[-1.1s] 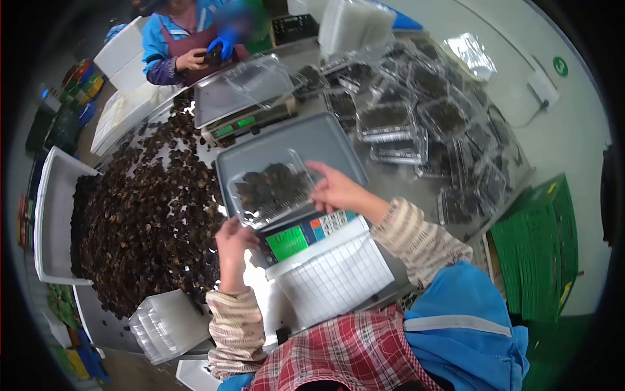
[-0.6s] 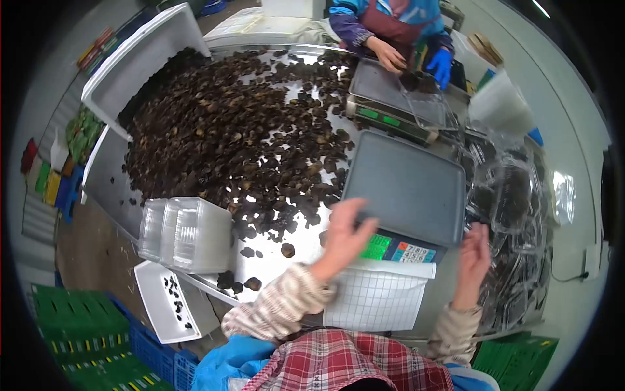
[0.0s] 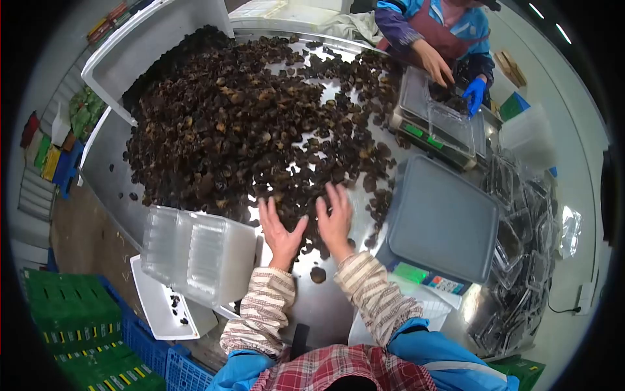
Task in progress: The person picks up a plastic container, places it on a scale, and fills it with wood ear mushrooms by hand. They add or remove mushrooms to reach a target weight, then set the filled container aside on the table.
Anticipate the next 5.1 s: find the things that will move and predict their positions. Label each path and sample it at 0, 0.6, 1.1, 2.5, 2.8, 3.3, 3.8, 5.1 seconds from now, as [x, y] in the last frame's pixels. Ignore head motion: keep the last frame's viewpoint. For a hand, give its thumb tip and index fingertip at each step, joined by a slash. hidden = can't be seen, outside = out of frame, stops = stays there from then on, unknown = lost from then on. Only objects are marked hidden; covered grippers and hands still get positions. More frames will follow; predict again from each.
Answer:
clear hinged plastic container: [190, 251] [190, 251] [190, 245] [437, 216] stops
handful of wood ear mushrooms: [300, 210] [324, 210] [333, 226] [431, 232] [437, 235] stops
left hand: [303, 220]/[272, 200] [329, 203]/[310, 192] [225, 272]/[220, 272] [355, 265]/[344, 240] [364, 252]/[369, 233] [357, 223]/[349, 223] [478, 220]/[466, 217] [440, 186]/[441, 197]
right hand: [319, 202]/[331, 185] [319, 212]/[317, 207] [350, 205]/[333, 200] [448, 257]/[462, 226] [468, 264]/[488, 247] [477, 292]/[482, 285] [473, 291]/[477, 284] [486, 181]/[481, 186]

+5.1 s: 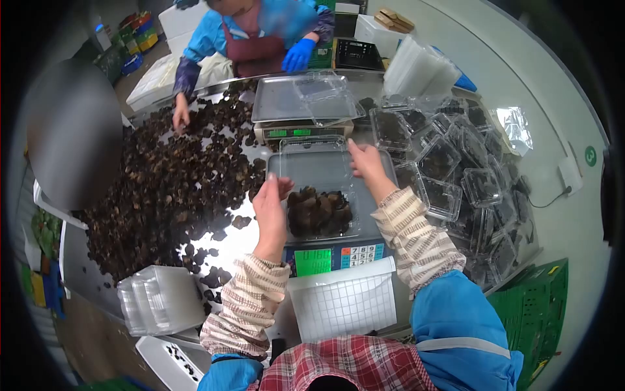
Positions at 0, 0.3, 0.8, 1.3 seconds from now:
clear hinged plastic container: [317, 194] [318, 213] [315, 202] hidden
left hand: [267, 175]/[284, 182] [252, 221]/[266, 226] [278, 223]/[280, 222] [289, 228]/[285, 215]
right hand: [350, 139]/[355, 145] [366, 182]/[358, 177] [349, 228]/[353, 195] [413, 216]/[408, 205]

